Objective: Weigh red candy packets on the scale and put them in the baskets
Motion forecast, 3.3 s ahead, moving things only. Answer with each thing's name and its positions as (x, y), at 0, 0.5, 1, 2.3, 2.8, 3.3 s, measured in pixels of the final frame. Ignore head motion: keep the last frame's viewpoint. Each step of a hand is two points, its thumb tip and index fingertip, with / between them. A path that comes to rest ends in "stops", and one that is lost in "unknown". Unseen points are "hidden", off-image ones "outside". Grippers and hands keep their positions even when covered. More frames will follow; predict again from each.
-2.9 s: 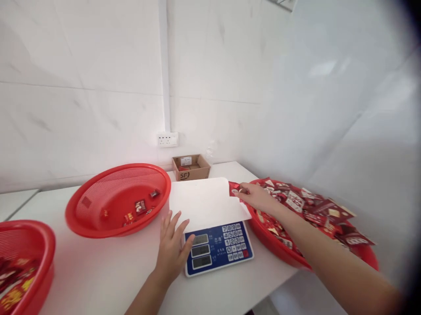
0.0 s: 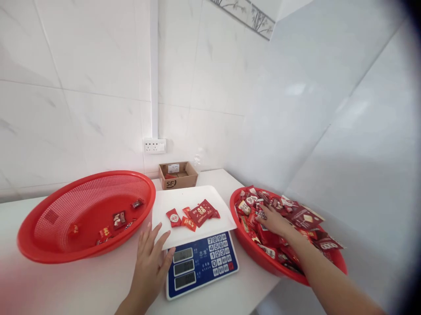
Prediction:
left hand: (168, 247)/(170, 233) (169, 247)/(171, 234) (169, 248)/(171, 235) (169, 249)/(171, 234) (169, 249)/(171, 235) (202, 244)/(197, 214)
right hand: (258, 213)/(258, 203) (253, 200)/(254, 197) (204, 219)/(203, 204) (194, 225)/(194, 211) (254, 239)/(248, 227) (257, 258)/(249, 244)

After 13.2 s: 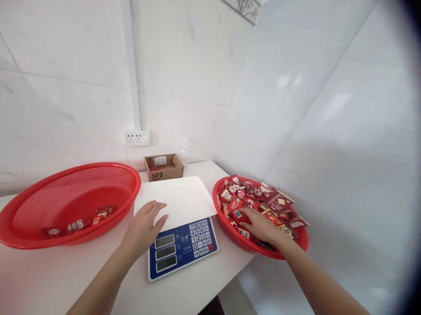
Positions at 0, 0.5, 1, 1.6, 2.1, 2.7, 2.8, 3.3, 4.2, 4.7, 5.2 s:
bunch of red and yellow candy packets: hidden hidden (233, 190) (182, 191) (192, 197) (185, 200) (185, 200) (174, 203) (179, 203) stops
large red packet with barcode: (240, 215) (240, 215) (240, 215) (240, 215) (240, 215) (240, 215) (240, 215) (240, 215) (240, 215) (238, 207) (226, 205)
left hand: (165, 213)/(165, 206) (160, 217)/(163, 209) (159, 216)/(162, 208) (157, 218)/(161, 208) (159, 224)/(163, 209) stops
right hand: (242, 221)/(238, 211) (226, 197)/(231, 182) (231, 188)/(229, 186) (187, 181)/(187, 181) (199, 185)/(200, 185) (195, 187)/(195, 182) (193, 192)/(193, 185) (172, 206)/(174, 193) (231, 207)/(229, 194) (237, 189)/(236, 183) (233, 191)/(227, 184)

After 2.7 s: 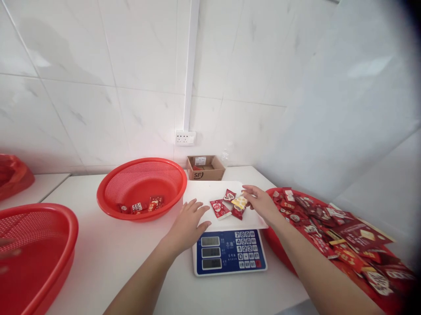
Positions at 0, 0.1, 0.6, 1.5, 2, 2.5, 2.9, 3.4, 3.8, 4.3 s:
bunch of red and yellow candy packets: (232, 204) (232, 204) (221, 206) (225, 206) stops
large red packet with barcode: (304, 241) (304, 241) (304, 241) (304, 241) (300, 227) (282, 220) (283, 222) (283, 221) (283, 221) hidden
small red candy: hidden hidden hidden hidden hidden hidden hidden hidden (298, 211) (254, 197)
right hand: (243, 193)/(241, 187) (241, 198)/(239, 190) (219, 208)/(219, 194) (284, 223)/(281, 208) (296, 204)/(293, 197) (289, 205)/(280, 196) (301, 227)/(289, 215) (306, 211)/(305, 202) (296, 212)/(293, 209) (254, 199)/(254, 199)

